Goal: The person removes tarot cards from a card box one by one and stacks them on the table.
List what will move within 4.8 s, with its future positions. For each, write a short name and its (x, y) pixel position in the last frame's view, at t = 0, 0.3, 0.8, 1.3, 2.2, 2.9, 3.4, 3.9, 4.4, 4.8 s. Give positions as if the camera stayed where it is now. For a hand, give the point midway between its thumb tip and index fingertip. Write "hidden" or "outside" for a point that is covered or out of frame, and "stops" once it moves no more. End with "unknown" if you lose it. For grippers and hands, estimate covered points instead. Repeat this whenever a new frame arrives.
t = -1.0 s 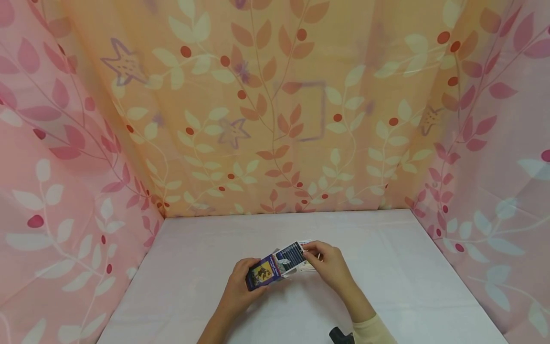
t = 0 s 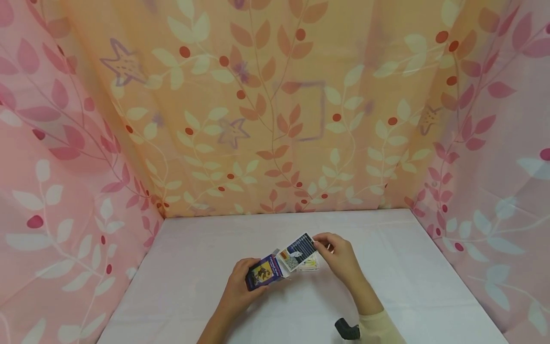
dark striped tarot card: (298, 252) (305, 249) (312, 247) (308, 249) (307, 251) (307, 253) stops
right hand: (313, 243) (318, 238) (321, 233) (315, 232) (311, 236) (309, 238) stops

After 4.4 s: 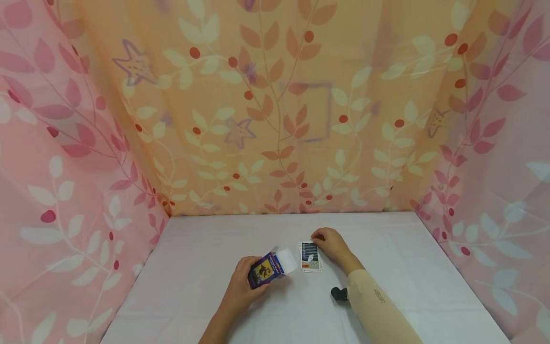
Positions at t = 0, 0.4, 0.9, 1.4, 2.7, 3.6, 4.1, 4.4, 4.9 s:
right hand: (311, 241) (312, 240) (311, 245) (309, 250) (298, 261) (289, 269) (287, 272) stops

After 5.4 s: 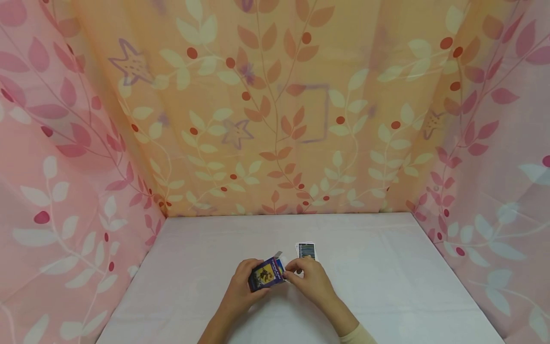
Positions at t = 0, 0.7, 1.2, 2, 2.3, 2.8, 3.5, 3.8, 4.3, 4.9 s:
blue tarot card with yellow moon: (279, 268) (280, 266) (281, 265) (284, 262) (285, 262) (288, 260) (291, 257) (293, 257) (298, 254) (305, 247)
right hand: (283, 274) (288, 271) (289, 268) (294, 261) (296, 259) (300, 256) (307, 251) (309, 250) (315, 247) (321, 239)

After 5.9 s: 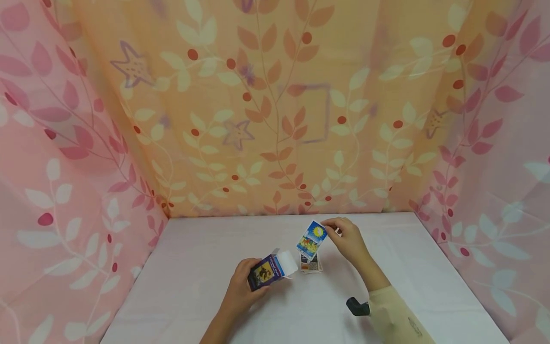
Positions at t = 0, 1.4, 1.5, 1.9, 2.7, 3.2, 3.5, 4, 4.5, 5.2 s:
blue tarot card with yellow moon: (312, 240) (311, 248) (311, 248) (311, 249) (310, 250) (309, 252) (309, 254) stops
right hand: (324, 226) (315, 231) (314, 231) (314, 234) (312, 234) (310, 238) (310, 240) (309, 241) (308, 242) (310, 238)

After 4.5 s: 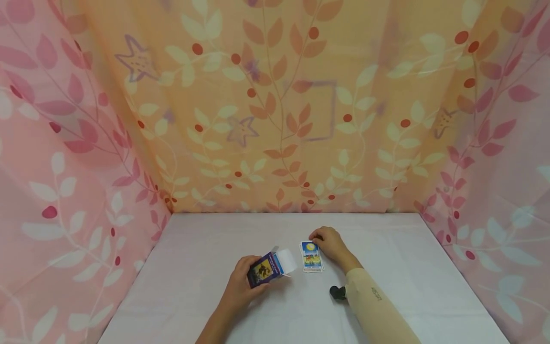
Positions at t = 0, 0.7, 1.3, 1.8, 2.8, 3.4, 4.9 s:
right hand: (311, 241) (312, 237) (313, 236) (314, 242) (306, 252) (302, 257) (285, 271)

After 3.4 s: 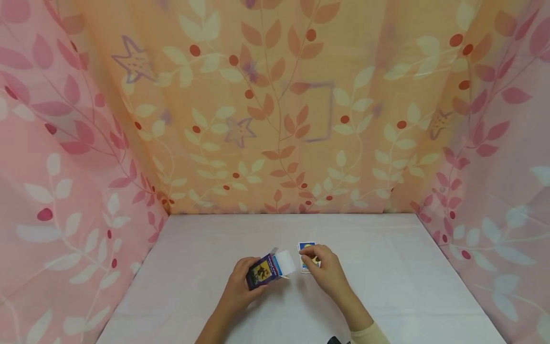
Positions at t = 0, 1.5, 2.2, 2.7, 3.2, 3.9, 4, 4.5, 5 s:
light blue tarot card with figure: hidden (280, 265) (281, 267) (282, 267) (283, 265) (286, 263) (286, 262) (288, 260) (291, 259)
right hand: (300, 257) (283, 272) (285, 272) (289, 269) (291, 266) (297, 260) (298, 259) (303, 256) (307, 252)

